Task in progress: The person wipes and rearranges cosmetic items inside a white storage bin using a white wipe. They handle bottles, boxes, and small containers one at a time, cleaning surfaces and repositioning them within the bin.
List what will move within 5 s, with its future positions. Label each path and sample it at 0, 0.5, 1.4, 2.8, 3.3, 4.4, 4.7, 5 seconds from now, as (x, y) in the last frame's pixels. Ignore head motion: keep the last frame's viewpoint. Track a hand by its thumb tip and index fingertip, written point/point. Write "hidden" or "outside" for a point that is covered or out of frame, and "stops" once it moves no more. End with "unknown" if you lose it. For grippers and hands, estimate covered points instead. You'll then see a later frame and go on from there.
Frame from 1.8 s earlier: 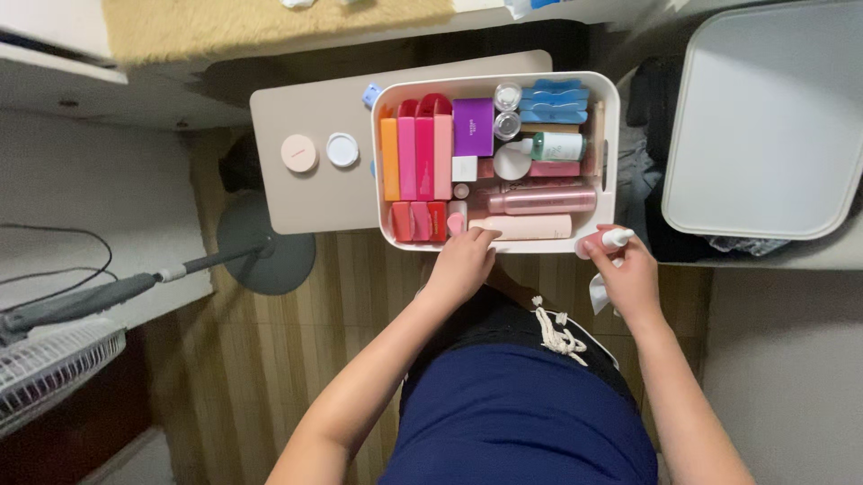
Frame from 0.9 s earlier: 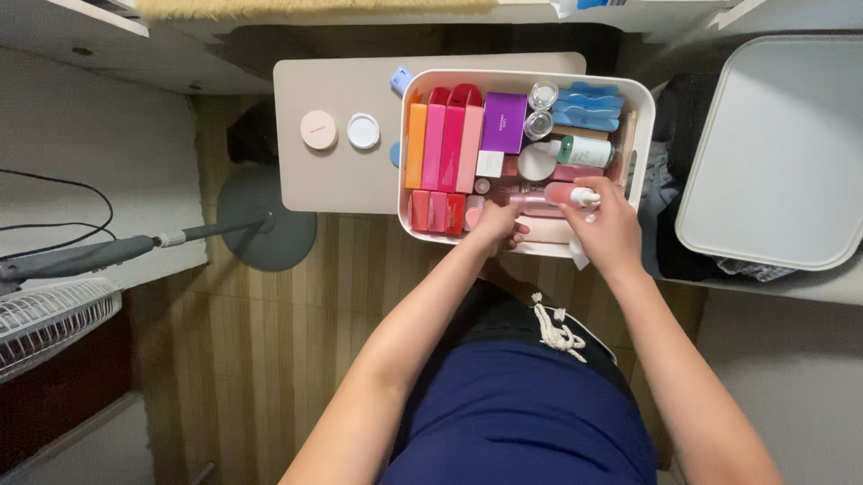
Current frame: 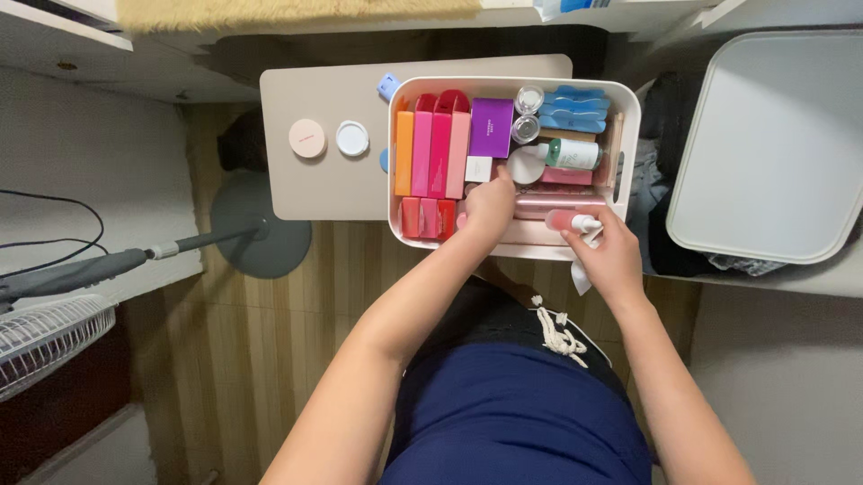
white wipe: (581, 273) (587, 283) (576, 274) hidden hidden (516, 240) stops
pink dropper bottle with white cap: (570, 221) (579, 232) (572, 217) hidden (494, 167) stops
small pink Chu carton: hidden hidden (466, 163) (432, 234) (427, 248) (424, 203) stops
left hand: (502, 192)/(497, 172) (502, 186)/(494, 166) (444, 194)/(432, 165) (419, 228)/(414, 206) (413, 229)/(422, 208) (468, 193)/(464, 188) (466, 189)/(463, 176) (469, 188)/(465, 181)
right hand: (565, 233)/(581, 214) (572, 244)/(588, 224) (564, 229)/(583, 209) (494, 173)/(493, 160) (497, 173)/(500, 155) (496, 202)/(498, 194) (494, 205)/(497, 203) (498, 213)/(501, 207)

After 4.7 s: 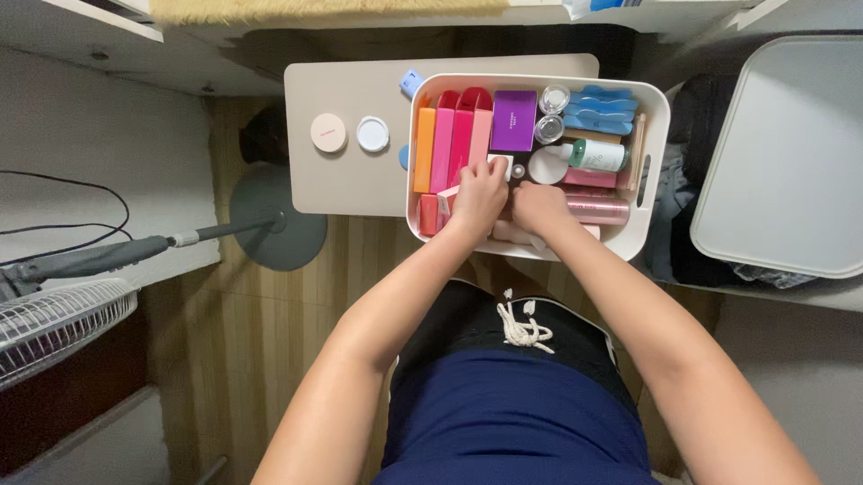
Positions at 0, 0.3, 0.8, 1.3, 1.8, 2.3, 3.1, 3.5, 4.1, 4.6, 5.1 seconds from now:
white wipe: (538, 244) (540, 243) (543, 242) (547, 242) (547, 244) (535, 241) (543, 237) (535, 233) (530, 234) (585, 251) (605, 281)
dark dropper bottle with white cap: hidden hidden hidden hidden (534, 193) (524, 189) (529, 187) (523, 189) (524, 190) (569, 193) (599, 224)
left hand: (489, 191)/(486, 177) (492, 190)/(489, 182) (489, 196)/(490, 191) (499, 198)/(500, 189) (518, 196)/(524, 181) (494, 135)/(512, 108) (499, 155)/(502, 141) (538, 256)/(516, 236) (538, 249)/(519, 231) (507, 204)/(501, 204) (535, 189)/(525, 179)
right hand: (516, 208)/(519, 205) (519, 215)/(522, 210) (529, 211)/(529, 208) (515, 215)/(524, 205) (525, 209)/(534, 181) (517, 199)/(526, 178) (528, 196)/(535, 177) (526, 203)/(528, 183) (523, 201)/(528, 182) (572, 206)/(587, 189) (600, 237)/(618, 222)

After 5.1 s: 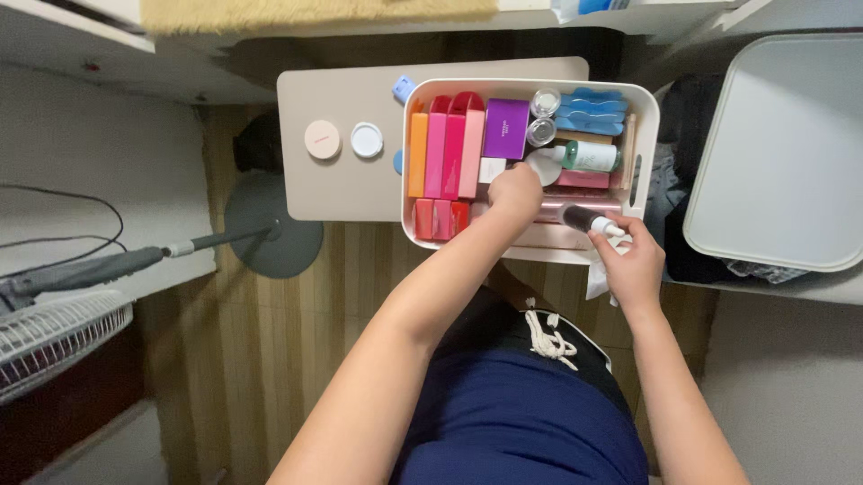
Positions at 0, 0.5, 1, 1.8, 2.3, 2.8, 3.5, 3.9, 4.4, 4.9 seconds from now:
white wipe: (599, 278) (605, 286) (612, 292) (576, 267) (516, 241) (516, 242) (500, 239) (494, 237) (535, 273) (538, 278)
pink dropper bottle with white cap: hidden hidden hidden (491, 194) (463, 202) (481, 194) (457, 211) (461, 211) (467, 205) (500, 208)
small pink Chu carton: hidden (503, 208) (518, 180) (393, 204) hidden hidden hidden hidden hidden hidden
dark dropper bottle with white cap: (591, 221) (602, 227) (612, 234) (560, 212) (495, 194) (499, 195) (490, 197) (479, 192) stops
left hand: (527, 189)/(517, 180) (490, 202)/(491, 186) (505, 169)/(505, 165) (473, 197)/(473, 183) (456, 211)/(443, 200) (472, 202)/(466, 196) (447, 221)/(436, 212) (448, 219)/(440, 211) (461, 214)/(448, 208) (493, 217)/(490, 204)
right hand: (592, 234)/(609, 219) (600, 242)/(615, 224) (608, 247)/(622, 230) (560, 225)/(572, 203) (496, 200)/(499, 182) (498, 205)/(507, 187) (485, 204)/(503, 190) (486, 200)/(499, 195) (519, 236)/(523, 227) (523, 235)/(523, 222)

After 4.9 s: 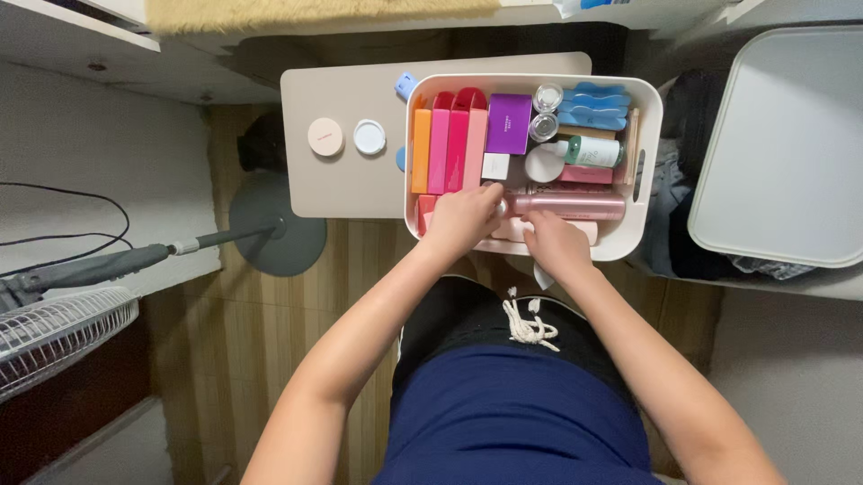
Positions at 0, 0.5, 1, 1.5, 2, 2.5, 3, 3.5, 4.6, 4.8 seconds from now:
white wipe: (542, 276) hidden hidden hidden (569, 264) (558, 268) (534, 262) (530, 243) (532, 246) (555, 249)
left hand: (497, 215)/(494, 201) (496, 210)/(497, 204) (500, 210)/(499, 203) (497, 210)/(495, 213) (496, 212)/(487, 198) (494, 209)/(494, 198) (452, 219)/(445, 210) (431, 241)/(428, 236) (439, 246)/(433, 241) (442, 245)/(438, 239)
right hand: (527, 232)/(527, 219) (525, 204)/(526, 198) (546, 215)/(538, 192) (551, 216)/(546, 191) (550, 222)/(548, 199) (536, 229)/(536, 215) (498, 231)/(511, 214) (501, 204)/(506, 201) (498, 209)/(506, 195) (563, 205)/(569, 186)

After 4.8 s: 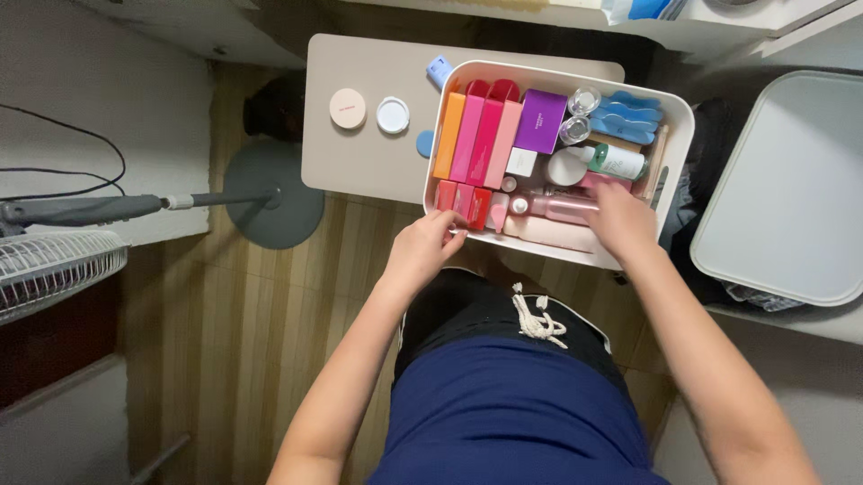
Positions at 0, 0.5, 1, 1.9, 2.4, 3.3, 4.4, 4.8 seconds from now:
white wipe: (569, 255) (623, 269) (614, 290) (606, 302) (614, 317) (635, 337) (501, 217) (573, 226)
small pink Chu carton: hidden hidden (488, 220) (507, 203) (522, 193) (521, 195) (487, 211) (553, 228)
left hand: (464, 235)/(461, 228) (481, 232)/(475, 222) (499, 226)/(492, 216) (564, 211)/(566, 206) (571, 208)/(574, 204) (571, 203)/(581, 188) (479, 176)/(493, 165) (553, 213)/(561, 184)
right hand: (583, 213)/(591, 196) (623, 221)/(624, 210) (610, 246)/(604, 236) (606, 253)/(609, 234) (623, 270)/(625, 252) (648, 294)/(646, 279) (499, 215)/(501, 183) (560, 228)/(572, 194)

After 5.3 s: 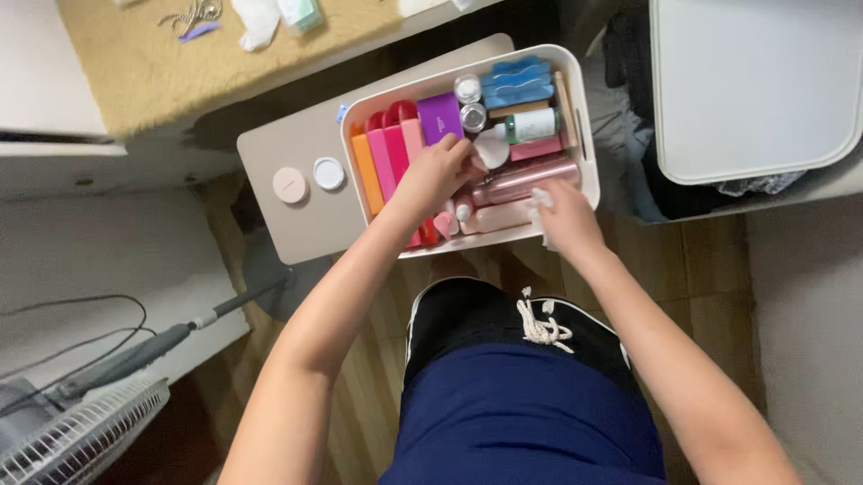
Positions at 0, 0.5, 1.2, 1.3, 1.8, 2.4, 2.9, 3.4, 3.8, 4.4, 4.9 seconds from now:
white wipe: (541, 210) hidden hidden hidden hidden hidden (469, 188) (397, 188) (394, 172) (306, 128) (155, 166)
small light blue rectangular container: (341, 115) (341, 115) (341, 115) (341, 115) (341, 115) (341, 115) (341, 115) (341, 115) (341, 115) (300, 142) hidden
left hand: (475, 175)/(469, 155) (469, 182)/(475, 168) (466, 174)/(472, 148) (466, 188)/(465, 156) (465, 204)/(457, 176) (435, 248)/(424, 214) (381, 262)/(364, 236) (318, 212)/(309, 189) (316, 141)/(323, 110) (297, 152)/(297, 132) (185, 122)/(226, 112)
right hand: (541, 201)/(538, 182) (518, 189)/(499, 164) (517, 191)/(495, 164) (517, 193)/(495, 166) (515, 198)/(497, 164) (499, 197)/(475, 167) (469, 193)/(476, 171) (403, 170)/(411, 165) (407, 182)/(414, 159) (307, 138)/(302, 103) (143, 234)/(159, 151)

